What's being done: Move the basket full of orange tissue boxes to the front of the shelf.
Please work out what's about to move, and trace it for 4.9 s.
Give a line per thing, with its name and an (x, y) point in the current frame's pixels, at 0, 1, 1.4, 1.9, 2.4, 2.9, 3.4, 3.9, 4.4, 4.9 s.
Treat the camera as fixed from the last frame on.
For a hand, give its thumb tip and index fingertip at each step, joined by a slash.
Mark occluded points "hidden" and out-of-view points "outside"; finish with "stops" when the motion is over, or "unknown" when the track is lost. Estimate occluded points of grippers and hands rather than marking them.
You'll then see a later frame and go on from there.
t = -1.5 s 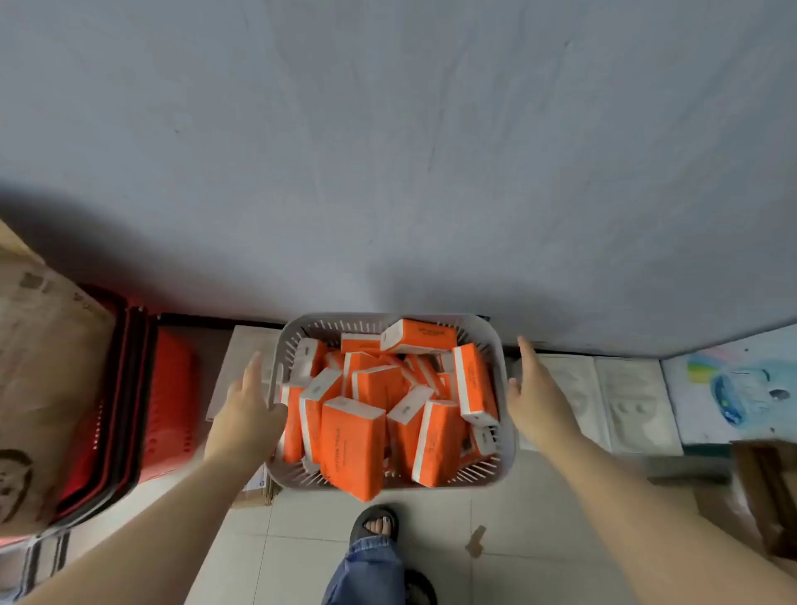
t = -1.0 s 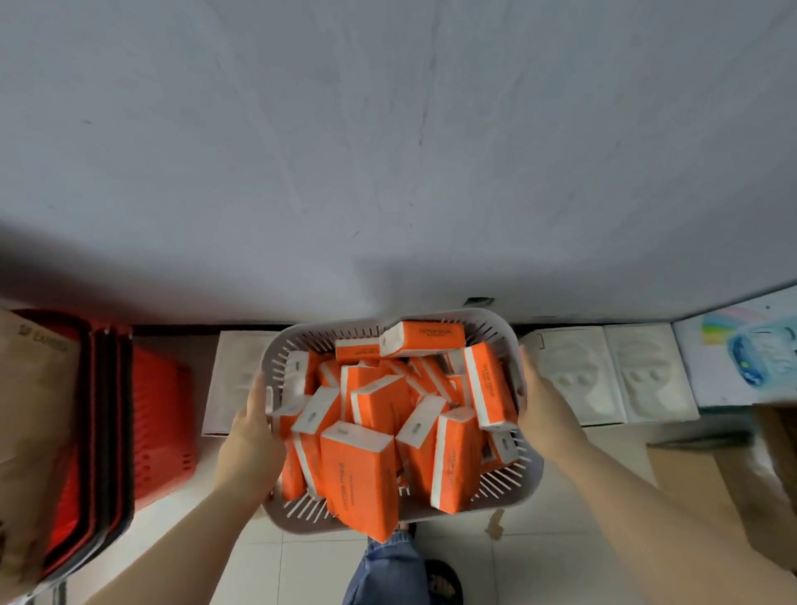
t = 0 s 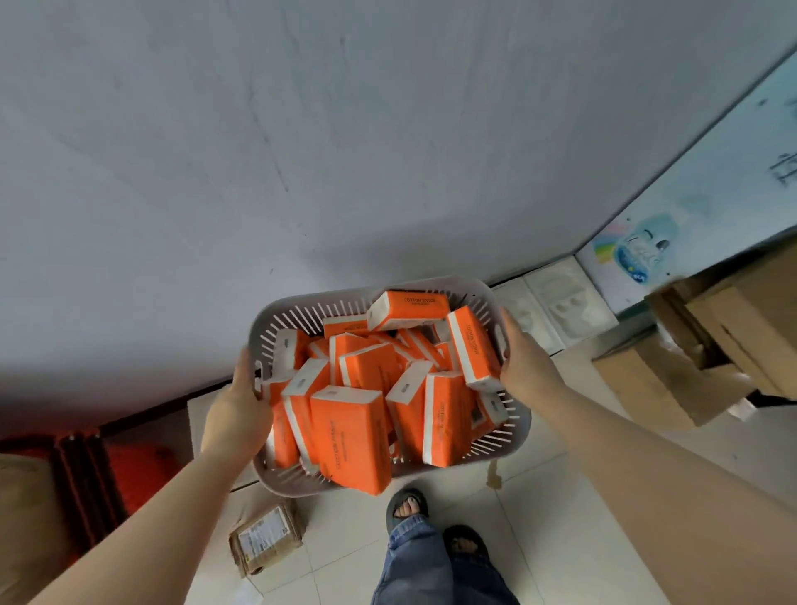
gray plastic basket: (390, 387) (778, 502) outside outside outside outside outside outside outside outside
left hand: (265, 389)/(253, 337) (647, 358)/(666, 311) outside outside outside outside outside outside outside outside
right hand: (462, 376)/(496, 300) outside outside outside outside outside outside outside outside outside

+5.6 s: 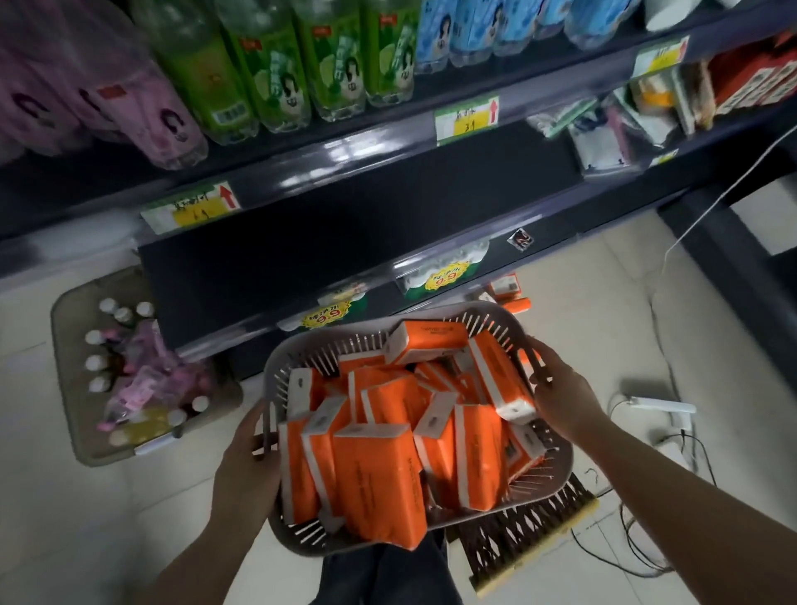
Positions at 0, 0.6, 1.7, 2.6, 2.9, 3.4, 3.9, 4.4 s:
gray plastic basket: (413, 427) (426, 375) (427, 355) (430, 372) (422, 374) (413, 370) (410, 363) (411, 363)
left hand: (298, 426)/(271, 393) (347, 377)/(325, 356) (339, 327)/(312, 300) (372, 393)/(362, 363) (372, 391)/(358, 369) (370, 385)/(364, 368) (369, 374)/(356, 360) (379, 375)/(374, 369)
right hand: (538, 376)/(521, 336) (516, 333)/(504, 307) (562, 329)/(546, 287) (484, 329)/(482, 307) (467, 343)/(469, 321) (456, 346)/(460, 325) (449, 341)/(454, 322) (451, 348)/(450, 328)

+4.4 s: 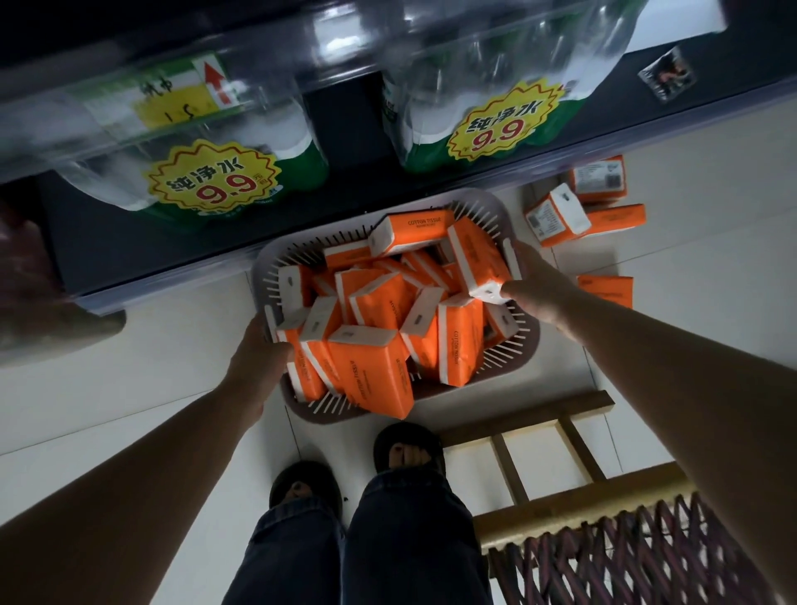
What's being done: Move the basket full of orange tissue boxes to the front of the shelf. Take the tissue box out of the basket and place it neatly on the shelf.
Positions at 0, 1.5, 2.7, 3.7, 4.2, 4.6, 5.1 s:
orange tissue pack: (371, 369) (371, 369) (371, 369) (371, 369) (377, 369) (368, 340) (328, 291)
orange tissue pack: (478, 259) (478, 259) (478, 259) (478, 259) (491, 283) (476, 306) (414, 375)
left hand: (316, 331)/(311, 313) outside outside/(178, 502) (386, 379)/(390, 301) (379, 373)/(385, 328) (357, 340)/(336, 321) (305, 288)/(301, 286)
right hand: (484, 290)/(489, 246) outside/(469, 561) outside/(439, 528) (486, 294)/(448, 255) (492, 275)/(450, 272) (493, 286)/(468, 265) (414, 379)/(420, 359)

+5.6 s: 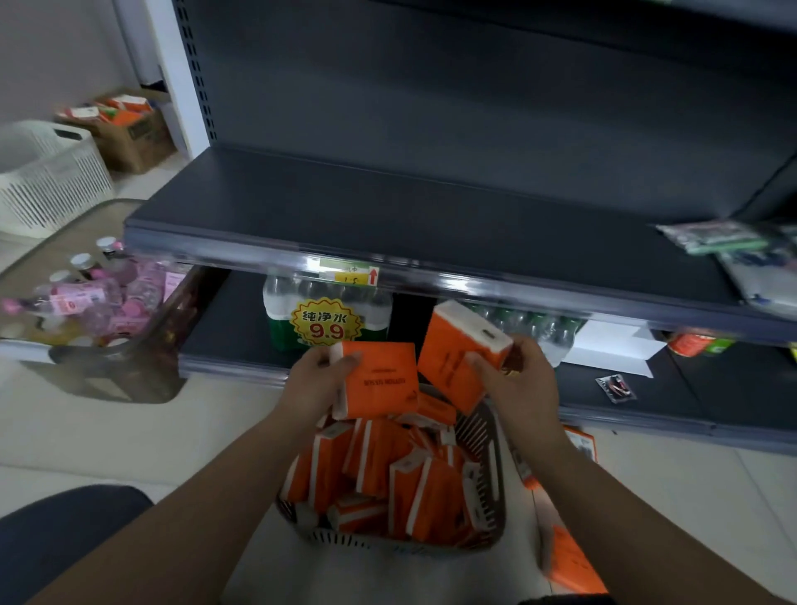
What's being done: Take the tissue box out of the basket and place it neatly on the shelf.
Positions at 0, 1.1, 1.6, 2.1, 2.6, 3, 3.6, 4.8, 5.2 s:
orange tissue pack: (376, 379) (402, 286) (329, 211) (285, 152) (281, 144) (278, 138) (275, 131) (281, 128) (281, 128)
orange tissue pack: (463, 355) (428, 301) (362, 231) (309, 167) (287, 143) (278, 147) (278, 161) (276, 149) (274, 152)
left hand: (358, 352)/(348, 356) (383, 261)/(385, 272) (348, 186)/(332, 196) (294, 155)/(261, 143) (260, 135)/(258, 135) (258, 143)/(259, 141) (253, 151)/(257, 138) (265, 151)/(248, 134) (307, 170)/(293, 127)
right hand: (468, 352)/(487, 346) (463, 281)/(454, 281) (378, 184)/(374, 196) (301, 166)/(300, 171) (283, 152)/(296, 137) (286, 152)/(290, 134) (289, 164)/(287, 158) (298, 162)/(323, 136) (338, 177)/(351, 139)

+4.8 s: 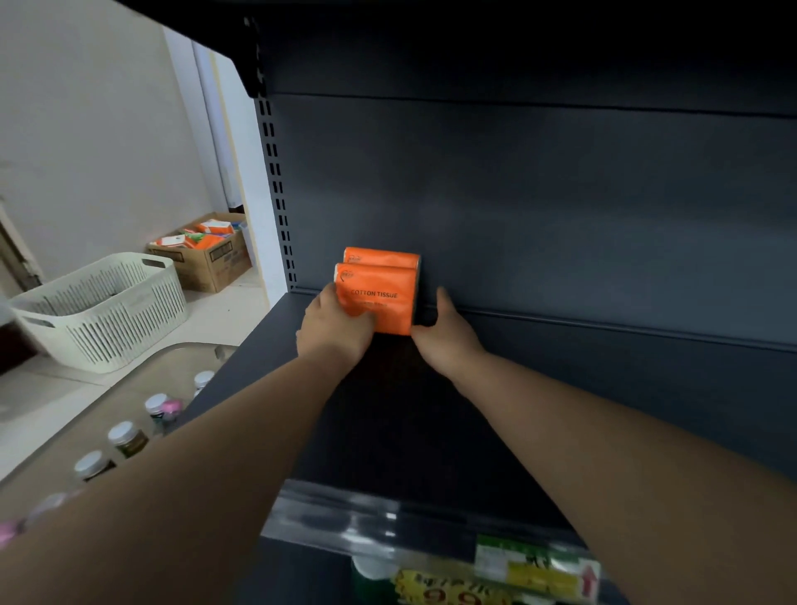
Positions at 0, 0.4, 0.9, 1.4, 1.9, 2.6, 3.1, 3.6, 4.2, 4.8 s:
left hand: (365, 311)/(341, 285) (446, 361)/(421, 289) (600, 563)/(567, 443) outside outside outside outside outside outside outside/(515, 590)
right hand: (412, 324)/(444, 282) (497, 368)/(513, 302) (658, 566)/(660, 444) outside outside outside outside outside outside outside

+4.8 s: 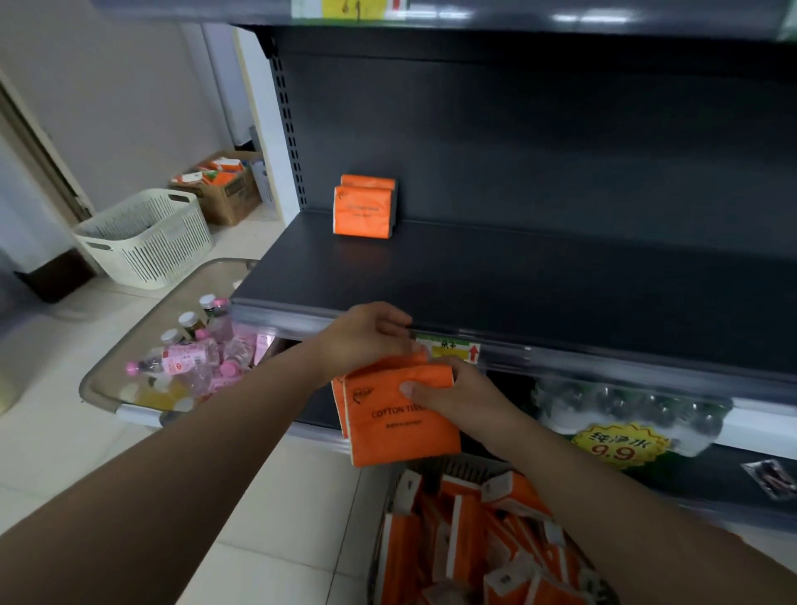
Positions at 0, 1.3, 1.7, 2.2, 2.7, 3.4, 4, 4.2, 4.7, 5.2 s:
orange tissue pack: (374, 380) (358, 212) (360, 208) (358, 208) (359, 207) (360, 206) (360, 206) (360, 206) hidden hidden
orange tissue pack: (401, 414) (356, 235) (357, 232) (352, 235) (351, 235) (353, 237) (353, 237) (353, 237) (353, 237) hidden
left hand: (421, 344)/(416, 322) (343, 231)/(343, 212) (344, 227)/(345, 207) (337, 232)/(336, 213) (338, 230)/(335, 214) (349, 234)/(333, 181) (392, 337)/(386, 281) (416, 383)/(413, 326) (438, 496)/(436, 439) (437, 554)/(418, 495)
right hand: (397, 384)/(406, 366) (373, 243)/(368, 224) (374, 242)/(374, 216) (368, 243)/(373, 218) (366, 241)/(373, 223) (364, 246)/(384, 193) (413, 336)/(425, 279) (441, 386)/(449, 328) (492, 495)/(481, 438) (501, 552)/(468, 487)

